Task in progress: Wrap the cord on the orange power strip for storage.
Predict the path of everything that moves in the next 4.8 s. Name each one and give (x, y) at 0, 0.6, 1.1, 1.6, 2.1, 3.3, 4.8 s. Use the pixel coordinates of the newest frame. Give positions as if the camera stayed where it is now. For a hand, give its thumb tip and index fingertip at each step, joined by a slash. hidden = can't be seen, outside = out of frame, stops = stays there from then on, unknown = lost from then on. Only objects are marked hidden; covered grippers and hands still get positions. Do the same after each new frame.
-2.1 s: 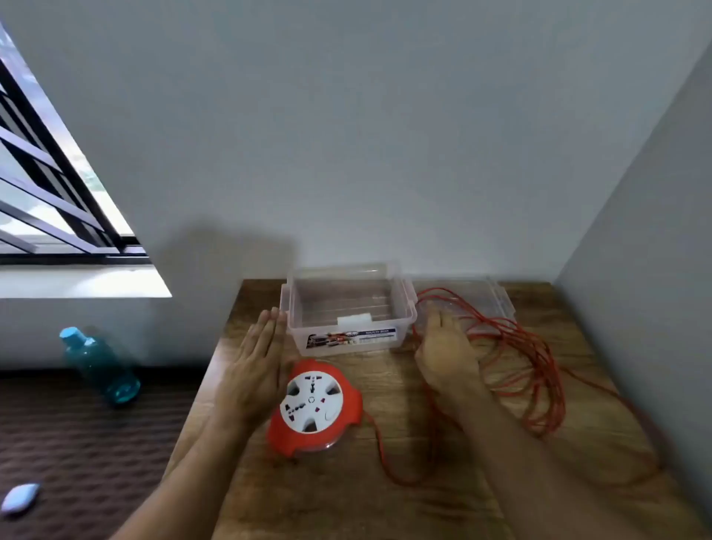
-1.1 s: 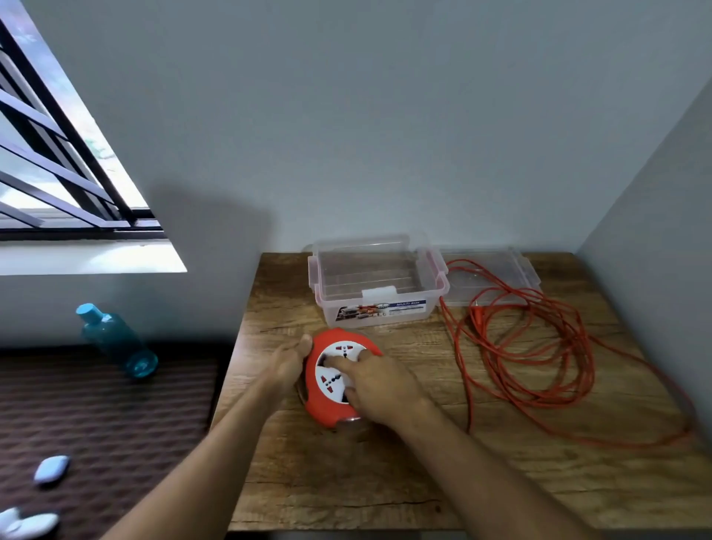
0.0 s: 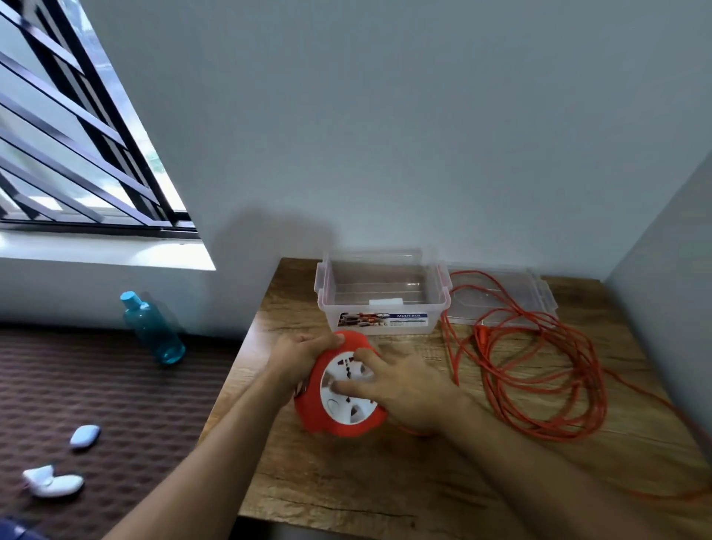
orange and white round power strip reel with cord: (343, 385) (345, 371) (354, 361) (370, 347) (371, 350) (387, 349) (383, 344)
left hand: (343, 338)/(338, 348) (351, 331)/(347, 336) (347, 321)/(346, 327) (363, 308)/(361, 318) (364, 309)/(362, 316) (372, 309)/(368, 315) (382, 316)/(378, 312)
right hand: (366, 407)/(333, 375) (338, 390)/(344, 340) (376, 379)/(370, 346) (357, 356)/(376, 308) (389, 379)/(368, 345) (401, 368)/(402, 333) (388, 333)/(383, 347)

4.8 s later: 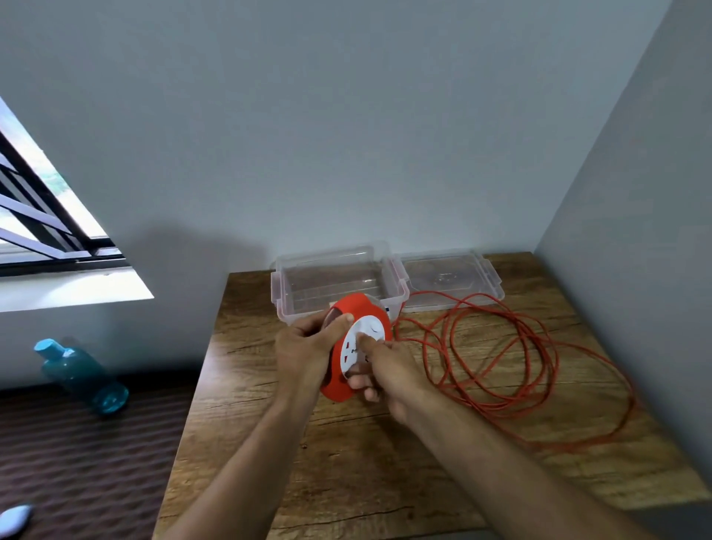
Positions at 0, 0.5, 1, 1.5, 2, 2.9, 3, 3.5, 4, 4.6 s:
orange and white round power strip reel with cord: (356, 345) (357, 340) (366, 345) (366, 358) (371, 336) (359, 350) (359, 344) (367, 321) (363, 334) (364, 321)
left hand: (350, 317)/(345, 314) (337, 295)/(335, 307) (362, 311)/(355, 309) (358, 310)/(354, 324) (363, 303)/(362, 303) (362, 299)/(356, 310) (360, 295)/(354, 304) (341, 285)/(336, 286) (355, 286)/(354, 295) (347, 282)/(343, 284)
right hand: (359, 333)/(356, 348) (369, 356)/(354, 316) (365, 323)/(367, 345) (404, 373)/(359, 371) (360, 327)/(380, 318) (386, 376)/(345, 362) (374, 369)/(344, 340) (393, 320)/(397, 297) (388, 354)/(347, 344) (389, 324)/(384, 290)

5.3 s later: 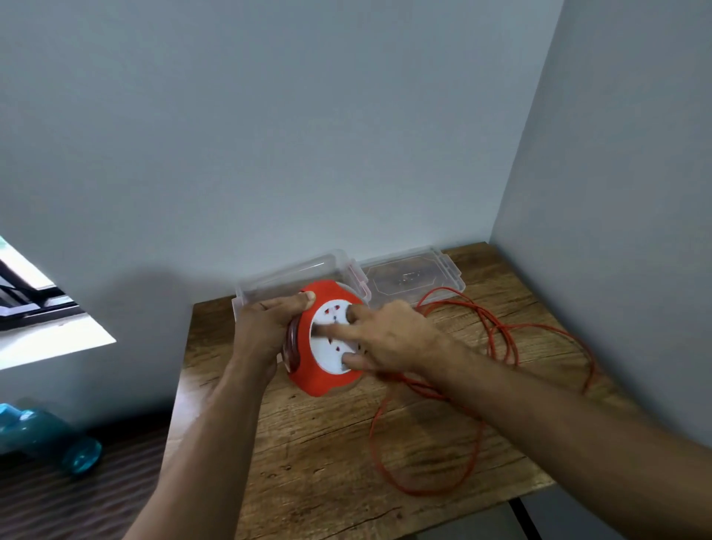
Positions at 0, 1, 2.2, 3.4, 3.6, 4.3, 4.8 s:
left hand: (312, 297)/(314, 305) (308, 304)/(310, 311) (313, 308)/(308, 305) (315, 317)/(310, 306) (313, 313)/(311, 307) (320, 315)/(316, 305) (317, 320)/(316, 311)
right hand: (341, 356)/(313, 323) (356, 364)/(310, 360) (346, 350)/(341, 314) (334, 334)/(332, 344) (349, 336)/(358, 334) (331, 356)/(331, 307) (348, 345)/(359, 336)

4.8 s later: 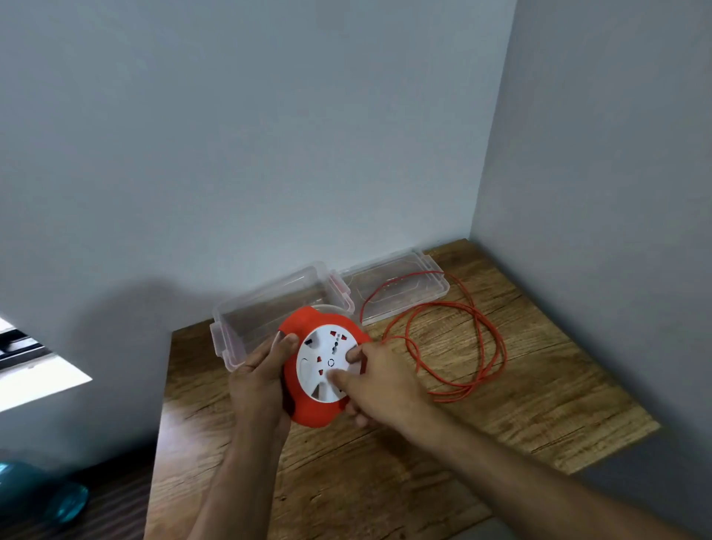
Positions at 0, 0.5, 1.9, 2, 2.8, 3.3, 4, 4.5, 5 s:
orange and white round power strip reel with cord: (324, 365) (323, 377) (301, 368) (285, 361) (295, 357) (302, 358) (320, 361) (321, 365) (323, 377)
left hand: (298, 342)/(296, 331) (305, 339)/(305, 340) (270, 346)/(267, 342) (253, 338)/(251, 331) (273, 337)/(266, 330) (277, 339)/(269, 330) (308, 335)/(299, 324) (303, 337)/(296, 331) (312, 339)/(305, 340)
right hand: (332, 365)/(343, 353) (366, 384)/(318, 390) (384, 331)/(362, 329) (393, 334)/(372, 330) (288, 371)/(291, 319) (318, 341)/(327, 362) (308, 374)/(328, 331) (344, 378)/(332, 346) (355, 395)/(310, 387)

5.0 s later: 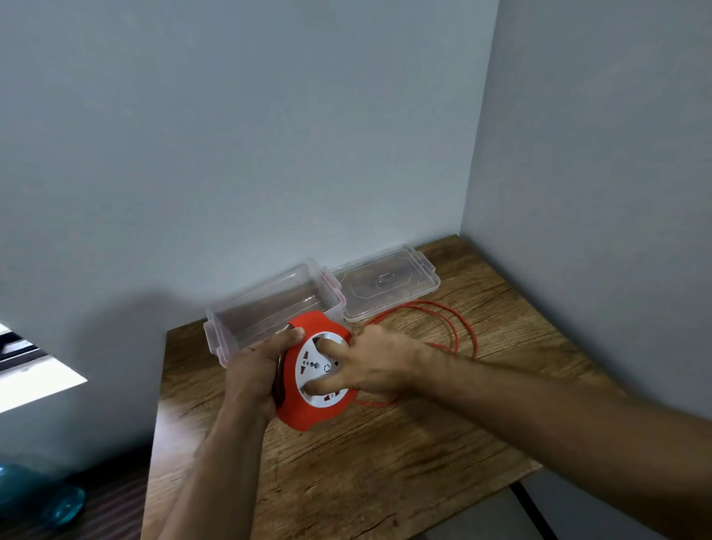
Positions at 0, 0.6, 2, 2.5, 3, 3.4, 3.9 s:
orange and white round power strip reel with cord: (316, 370) (311, 356) (280, 357) (269, 346) (271, 355) (292, 351) (283, 355)
left hand: (304, 332)/(298, 333) (286, 328)/(280, 327) (251, 331)/(248, 328) (236, 326)/(237, 323) (250, 330)/(244, 326) (273, 332)/(263, 317) (262, 324)/(258, 320)
right hand: (347, 386)/(303, 380) (372, 328)/(363, 302) (414, 278)/(404, 283) (316, 321)/(300, 302) (267, 367)/(264, 315) (281, 333)/(297, 344) (326, 364)/(287, 357)

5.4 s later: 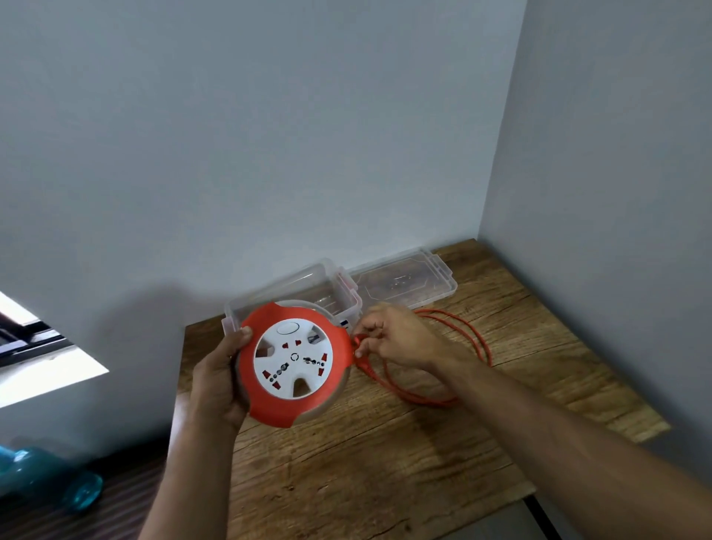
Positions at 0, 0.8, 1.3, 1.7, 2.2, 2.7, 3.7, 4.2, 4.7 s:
orange and white round power strip reel with cord: (294, 362) (263, 342) (278, 352) (284, 353) (308, 355) (303, 369) (308, 350) (307, 359) (313, 343)
left hand: (254, 335)/(265, 329) (222, 327)/(228, 317) (252, 325)/(247, 321) (257, 326)/(252, 320) (293, 334)/(281, 319) (287, 332)/(279, 335) (282, 321)/(273, 317) (294, 321)/(288, 318) (297, 314)/(290, 303)
right hand: (357, 349)/(353, 340) (356, 345)/(358, 344) (289, 367)/(267, 323) (290, 365)/(263, 332) (308, 334)/(305, 365) (342, 380)/(296, 378) (326, 342)/(336, 325) (338, 378)/(296, 371) (295, 334)/(327, 314)

